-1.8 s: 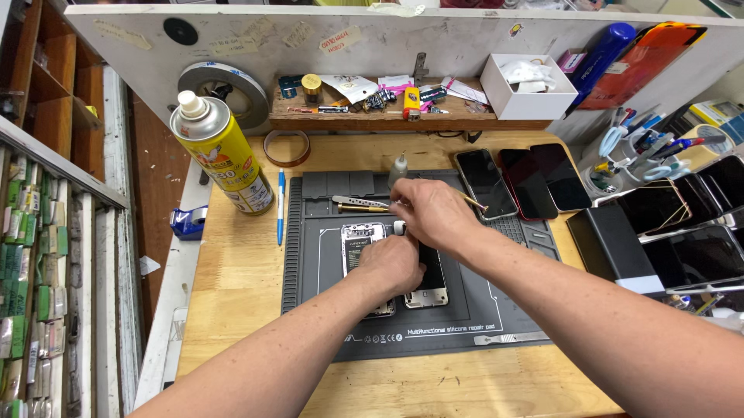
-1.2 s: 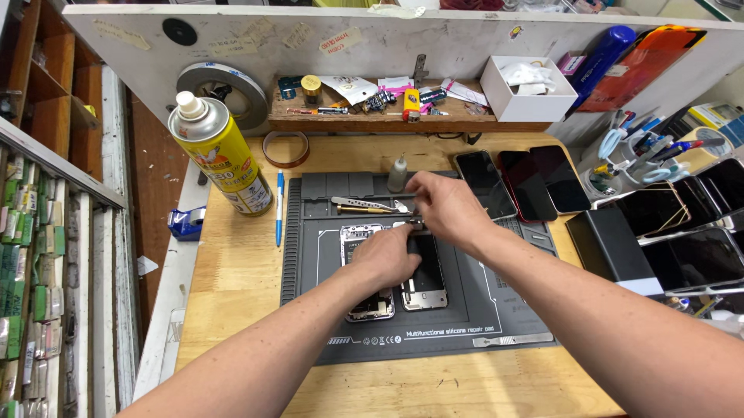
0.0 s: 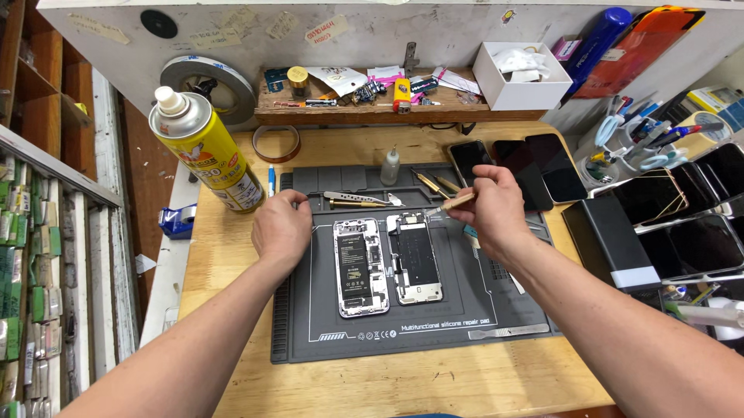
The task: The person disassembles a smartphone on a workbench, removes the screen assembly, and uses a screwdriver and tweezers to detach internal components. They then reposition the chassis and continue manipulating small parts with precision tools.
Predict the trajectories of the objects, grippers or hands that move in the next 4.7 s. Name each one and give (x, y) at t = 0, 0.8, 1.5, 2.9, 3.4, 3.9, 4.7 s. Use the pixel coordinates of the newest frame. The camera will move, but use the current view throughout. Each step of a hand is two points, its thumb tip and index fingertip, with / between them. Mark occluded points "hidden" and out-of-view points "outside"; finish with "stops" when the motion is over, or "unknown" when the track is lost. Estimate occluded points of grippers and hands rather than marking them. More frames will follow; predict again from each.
gold precision screwdriver: (456, 202) (447, 211) hidden (457, 215) (441, 213) (459, 232) hidden
small black flex cable component: hidden hidden (419, 219) (327, 190) (314, 180) stops
left hand: (305, 203)/(303, 200) (334, 196)/(334, 191) (412, 228)/(404, 218) (327, 192)/(314, 197) (310, 184)/(297, 185) (354, 209)/(357, 210) (408, 259)/(412, 269)
right hand: (478, 186)/(475, 169) (441, 221)/(449, 205) (426, 226)/(431, 213) (443, 216)/(436, 196) (430, 221)/(432, 200) (453, 239)/(461, 234) (424, 251)/(440, 235)

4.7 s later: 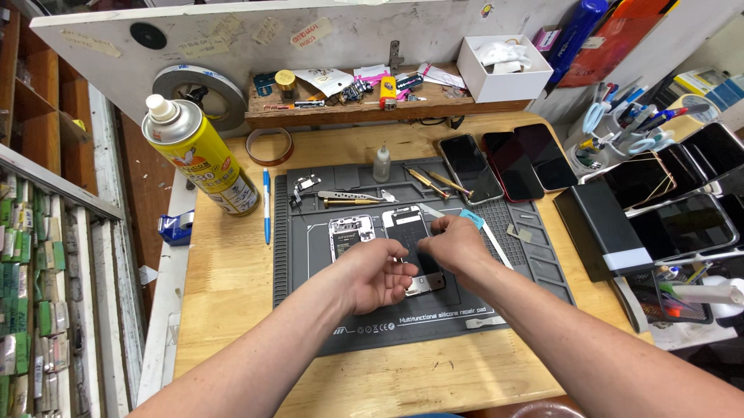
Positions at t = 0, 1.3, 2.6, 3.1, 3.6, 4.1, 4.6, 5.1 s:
open phone chassis with battery: (351, 240) (347, 270) (369, 261) (397, 251) stops
white phone screen assembly: (412, 250) (289, 260) (287, 248) stops
left hand: (402, 252)/(406, 262) (266, 262)/(275, 255) (349, 252)/(357, 245) (373, 248)/(376, 231) (383, 243)/(383, 237) stops
right hand: (418, 244)/(433, 227) (332, 229)/(333, 230) (387, 247)/(384, 249) (414, 239)/(411, 232) (422, 241)/(422, 238) (423, 233)/(416, 237) stops

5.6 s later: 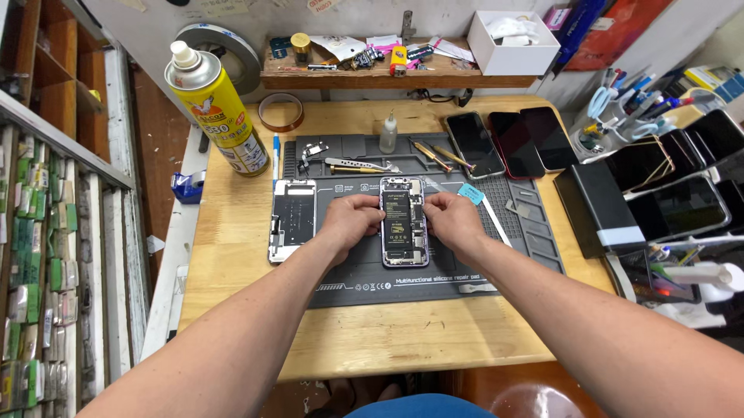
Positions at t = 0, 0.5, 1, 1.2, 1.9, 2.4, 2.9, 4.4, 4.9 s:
open phone chassis with battery: (403, 222) (406, 223) (409, 225) (409, 225) (402, 216) (402, 216) (402, 216) (403, 210) (400, 200)
gold precision screwdriver: (458, 203) (458, 203) (458, 203) (458, 203) (458, 203) (458, 203) (458, 203) hidden (446, 190)
left hand: (382, 213)/(384, 204) (384, 214)/(387, 207) (385, 215)/(388, 208) (386, 215)/(388, 207) (364, 183)/(357, 177) (364, 163)/(354, 163) (366, 168)/(354, 168) (381, 193)/(369, 183) (424, 222)/(375, 167)
right hand: (423, 204)/(418, 210) (426, 207)/(422, 211) (429, 208)/(422, 213) (429, 205)/(424, 209) (433, 184)/(436, 178) (430, 159)/(430, 159) (426, 162)/(430, 161) (421, 201)/(424, 203) (443, 205)/(459, 198)

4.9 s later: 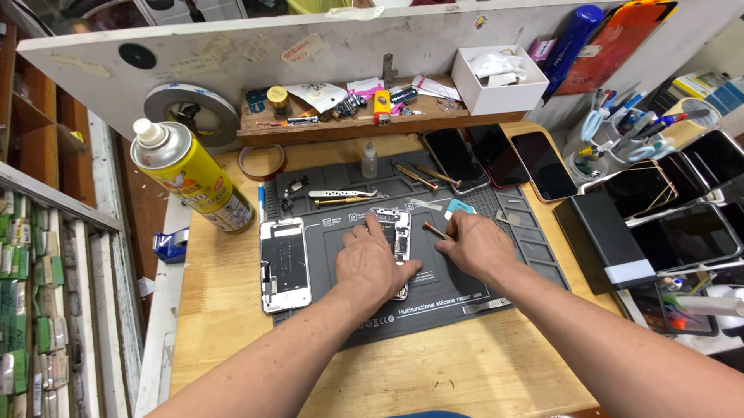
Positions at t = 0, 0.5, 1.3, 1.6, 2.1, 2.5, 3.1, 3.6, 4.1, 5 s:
open phone chassis with battery: (393, 246) (391, 236) (396, 255) (397, 256) (401, 250) (403, 243) (403, 244) (406, 247) (406, 248) (393, 263)
gold precision screwdriver: (439, 233) (458, 222) (457, 216) (452, 219) (452, 219) hidden hidden hidden hidden (441, 204)
left hand: (420, 268)/(364, 212) (404, 266)/(369, 225) (384, 234)/(369, 233) (383, 232)/(380, 234) (387, 234)/(396, 236) (385, 229)/(396, 230) (384, 231)/(396, 229) (385, 232)/(396, 231) (385, 233)/(395, 233) (435, 210)/(430, 194)
right hand: (438, 245)/(453, 235) (456, 234)/(467, 229) (455, 221)/(464, 212) (425, 250)/(426, 250) (423, 239)/(421, 245) (427, 227)/(419, 232) (426, 228)/(418, 233) (427, 229)/(418, 234) (428, 231)/(418, 236) (443, 215)/(443, 206)

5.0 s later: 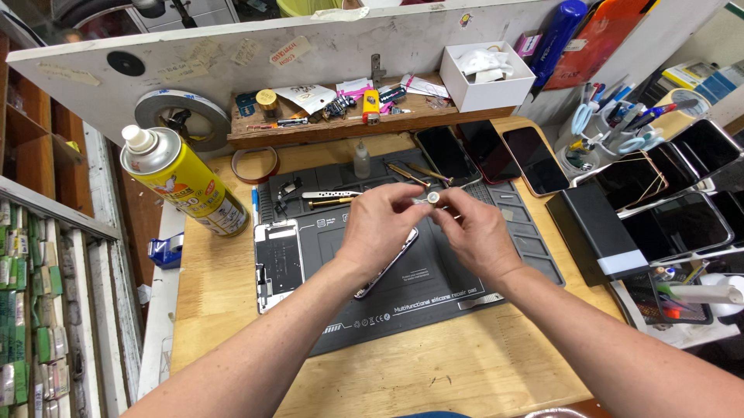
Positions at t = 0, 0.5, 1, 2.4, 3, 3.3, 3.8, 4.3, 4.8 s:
open phone chassis with battery: (386, 260) (386, 260) (382, 240) (381, 237) (382, 239) (381, 241) (381, 240) (382, 243) (382, 246)
gold precision screwdriver: (432, 200) (434, 199) (433, 208) (401, 211) (407, 216) (403, 222) (404, 218) (424, 210) (424, 211)
left hand: (427, 207)/(422, 191) (426, 218)/(415, 186) (396, 270)/(366, 236) (393, 270)/(367, 228) (395, 270)/(366, 231) (395, 269)/(366, 230) (390, 267)/(366, 232) (397, 277)/(370, 233) (387, 242)/(377, 229)
right hand: (434, 211)/(435, 202) (423, 209)/(430, 201) (423, 215)/(431, 201) (396, 215)/(396, 205) (402, 215)/(406, 212) (398, 224)/(397, 216) (402, 222)/(401, 212) (420, 207)/(417, 193) (423, 205)/(424, 195)

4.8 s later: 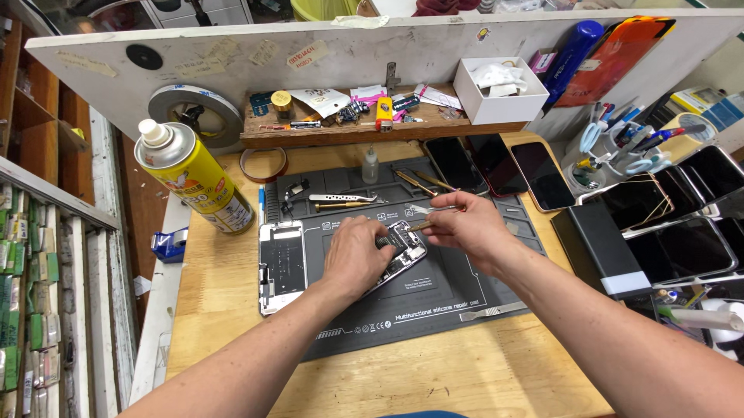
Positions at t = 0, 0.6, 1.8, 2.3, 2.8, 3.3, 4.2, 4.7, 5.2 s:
gold precision screwdriver: (431, 222) (428, 220) (448, 220) (445, 226) (442, 229) (442, 229) (426, 233) (424, 233) (436, 228)
left hand: (393, 250)/(384, 237) (366, 223)/(364, 224) (405, 285)/(376, 245) (406, 283)/(374, 241) stops
right hand: (431, 215)/(432, 205) (434, 213)/(436, 204) (449, 213)/(449, 200) (449, 223)/(443, 208) (444, 227)/(439, 211) (442, 226)/(437, 211) (421, 223)/(420, 216) (427, 229)/(419, 214) (441, 228)/(435, 213)

